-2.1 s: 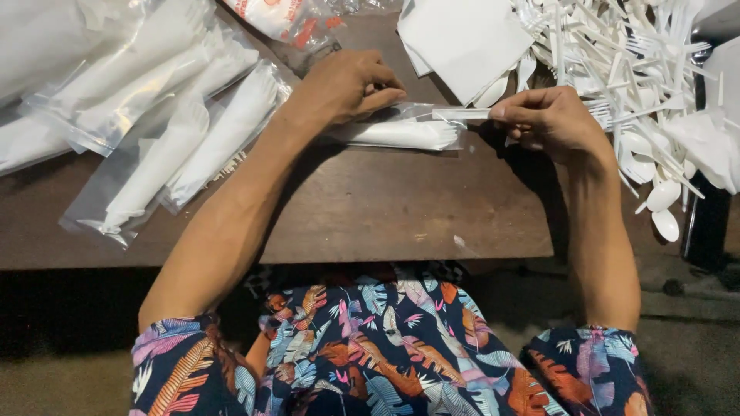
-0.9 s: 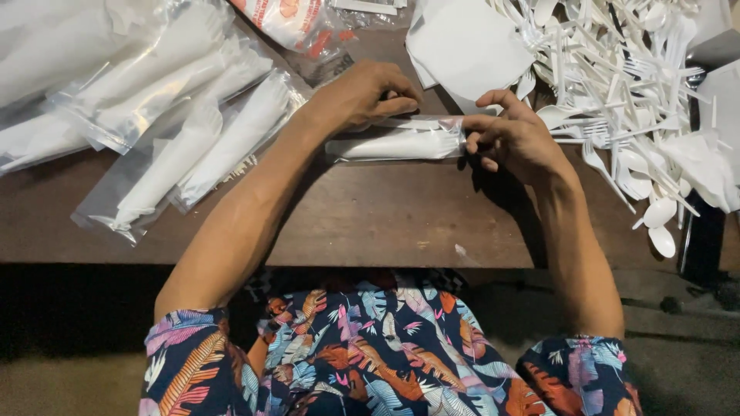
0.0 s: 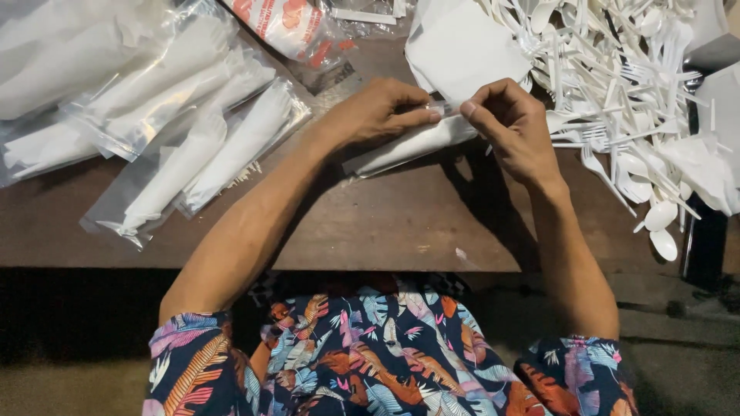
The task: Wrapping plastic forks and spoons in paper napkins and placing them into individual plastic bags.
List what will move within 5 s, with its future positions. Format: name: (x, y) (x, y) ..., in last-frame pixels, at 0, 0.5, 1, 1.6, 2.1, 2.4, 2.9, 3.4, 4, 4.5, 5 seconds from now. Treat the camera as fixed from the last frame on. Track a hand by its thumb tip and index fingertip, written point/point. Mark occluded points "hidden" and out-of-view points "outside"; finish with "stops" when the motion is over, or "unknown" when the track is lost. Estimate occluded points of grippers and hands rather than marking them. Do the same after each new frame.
clear bag with napkin-wrapped cutlery: (413, 142) (439, 148) (444, 136) (476, 106) (444, 88) (442, 90) (438, 102) (368, 96) outside outside outside
paper-wrapped toothpick: (421, 132) (416, 133) (430, 124) (445, 113) (405, 85) (401, 85) (402, 104) (335, 95) hidden hidden hidden
white paper napkin: (467, 49) (467, 49) (467, 49) (467, 49) (467, 49) (467, 49) (467, 49) (467, 49) (467, 49) (467, 49) (572, 67)
left hand: (437, 118)/(424, 129) (459, 100)/(470, 100) (457, 102)/(466, 94) (447, 140)/(447, 127) (413, 105)/(410, 88) (404, 110)/(403, 83) (403, 141)/(401, 101) (338, 132)/(326, 95) outside unknown
right hand: (466, 107)/(472, 107) (470, 89)/(475, 85) (482, 72)/(491, 63) (512, 50)/(525, 42) (501, 67)/(501, 73) (500, 70)/(500, 73) (494, 67)/(507, 66) (440, 79)/(444, 74) outside outside (453, 28)/(450, 19)

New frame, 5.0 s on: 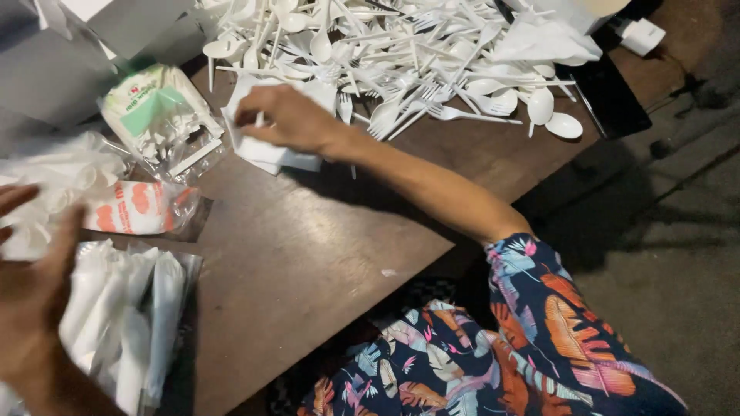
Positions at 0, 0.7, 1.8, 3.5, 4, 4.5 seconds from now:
white paper napkin: (281, 133) (271, 106) (262, 210) (303, 241) stops
left hand: (112, 197)/(77, 175) (298, 163)/(291, 141) (206, 206)/(203, 197) (289, 62)/(302, 43) (344, 42)/(358, 37) (383, 85)/(390, 75)
right hand: (242, 131)/(237, 126) (360, 68)/(368, 49) (282, 173)/(281, 165) outside outside (417, 11)/(411, 5)

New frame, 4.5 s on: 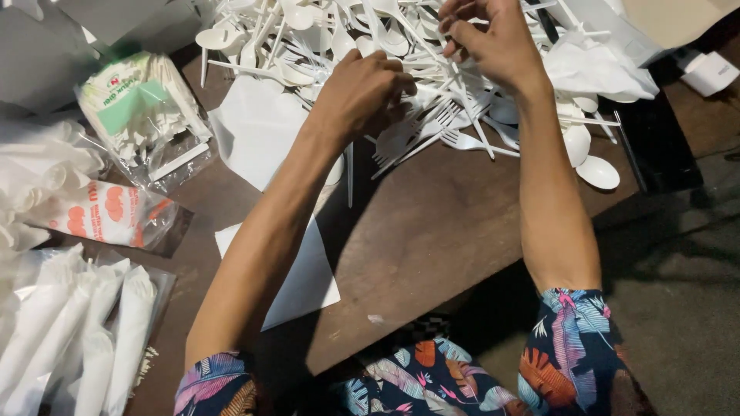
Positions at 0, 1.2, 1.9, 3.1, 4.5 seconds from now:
white paper napkin: (295, 275) (295, 275) (295, 275) (295, 275) (281, 260)
white plastic spoon: (460, 79) (443, 73) (283, 106) (218, 255) (247, 286)
white plastic fork: hidden (390, 30) (255, 131) (259, 216) (248, 282)
left hand: (396, 106)/(405, 96) outside/(364, 4) (232, 157)/(222, 130) (171, 266)/(172, 281) (209, 253)/(197, 244)
right hand: (445, 27)/(439, 19) (426, 1)/(418, 6) (312, 126)/(306, 118) (270, 238)/(263, 222) (270, 274)/(249, 266)

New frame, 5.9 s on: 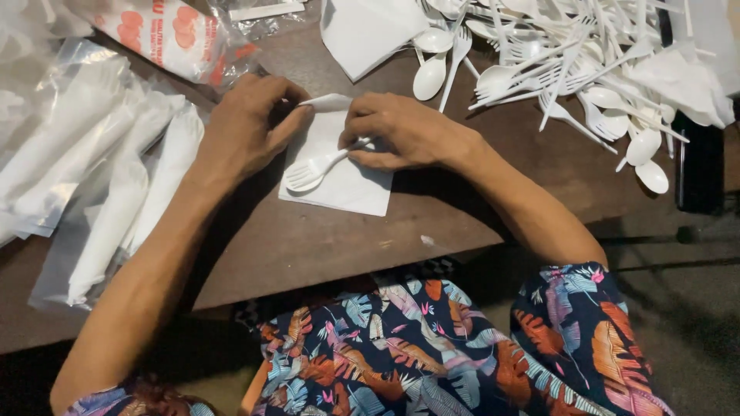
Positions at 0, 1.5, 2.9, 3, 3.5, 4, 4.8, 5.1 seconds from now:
white paper napkin: (339, 158) (336, 161) (329, 147) (312, 116) (312, 109) (323, 99) (335, 85) (324, 93)
white plastic spoon: (321, 170) (304, 153) hidden hidden (276, 64) (287, 47) (283, 37) (272, 55)
white plastic fork: (326, 164) hidden hidden hidden (279, 70) (289, 54) (287, 42) (278, 61)
left hand: (306, 111)/(303, 103) (298, 138)/(278, 123) (294, 106)/(287, 79) (261, 85)/(272, 52) (308, 91)/(301, 93) (315, 122)/(306, 126) (317, 103)/(314, 85) (305, 94)/(263, 71)
right hand: (348, 157)/(344, 147) (356, 145)/(345, 134) (345, 133)/(353, 117) (340, 110)/(347, 100) (329, 110)/(336, 96) (336, 103)/(343, 93) (338, 112)/(338, 104) (330, 122)/(325, 103)

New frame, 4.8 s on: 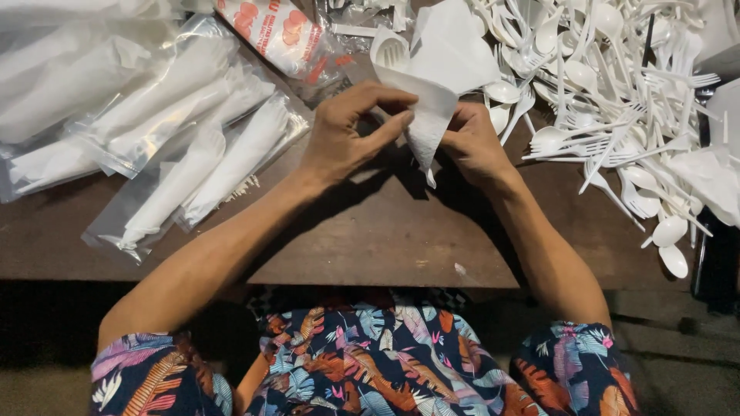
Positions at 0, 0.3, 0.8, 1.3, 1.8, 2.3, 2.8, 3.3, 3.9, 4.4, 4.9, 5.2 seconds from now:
white paper napkin: (419, 106) (409, 111) (391, 105) (389, 105) (392, 113) (405, 128) (380, 96) (386, 101) (385, 114) (398, 115) (398, 150) (442, 132)
white plastic spoon: (392, 55) (379, 68) (353, 62) (355, 68) (361, 69) (381, 84) (342, 57) (355, 63) (374, 76) (412, 67) hidden hidden
white plastic fork: (394, 60) (383, 74) (357, 68) (358, 72) (365, 74) (383, 88) (346, 62) (358, 67) (377, 81) (411, 72) hidden hidden
left hand: (408, 117)/(412, 102) (404, 107)/(368, 79) (391, 88)/(385, 101) (394, 93)/(392, 98) (397, 97)/(394, 108) (415, 118)/(407, 113) (386, 83)/(382, 89) (393, 91)/(388, 93) (404, 110)/(390, 95) (407, 113)/(404, 116) (411, 152)/(411, 150) (434, 143)/(431, 128)
right hand: (414, 130)/(414, 124) (407, 137)/(405, 119) (429, 100)/(403, 118) (414, 107)/(412, 125) (416, 108)/(411, 101) (438, 87)/(436, 121) (411, 107)/(407, 136) (410, 118)/(419, 99) (392, 136)/(393, 114) (397, 133)/(399, 118) (427, 127)/(433, 111) (453, 129)/(460, 122)

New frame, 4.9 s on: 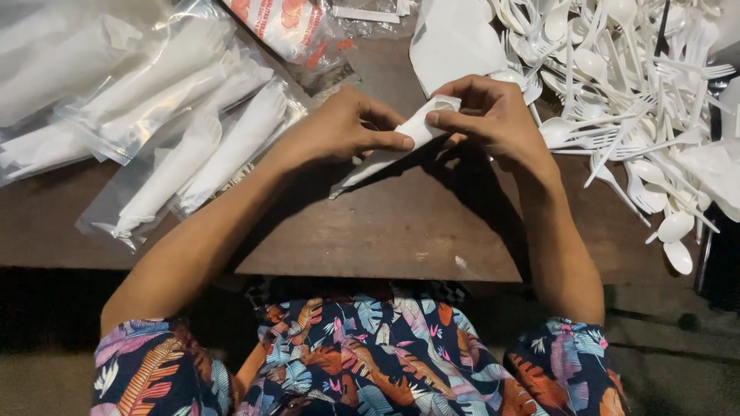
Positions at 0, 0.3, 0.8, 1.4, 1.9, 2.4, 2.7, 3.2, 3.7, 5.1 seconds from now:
white paper napkin: (399, 141) (443, 122) (451, 128) (421, 127) (402, 138) stops
red-printed pack of plastic bags: (284, 23) (284, 23) (284, 23) (284, 23) (261, 4) outside outside (269, 6) outside (208, 7)
left hand: (412, 143)/(413, 141) (436, 134)/(434, 118) (436, 143)/(433, 128) (428, 135)/(419, 123) (308, 30)/(296, 20) outside outside (259, 38)/outside (219, 15)/(236, 22) (358, 80)/outside
right hand: (429, 117)/(436, 100) (456, 119)/(463, 112) (465, 121)/(474, 102) (443, 143)/(444, 132) (344, 58)/(326, 34) (297, 37)/(291, 7) (282, 32)/(302, 20) (294, 4)/outside outside unknown

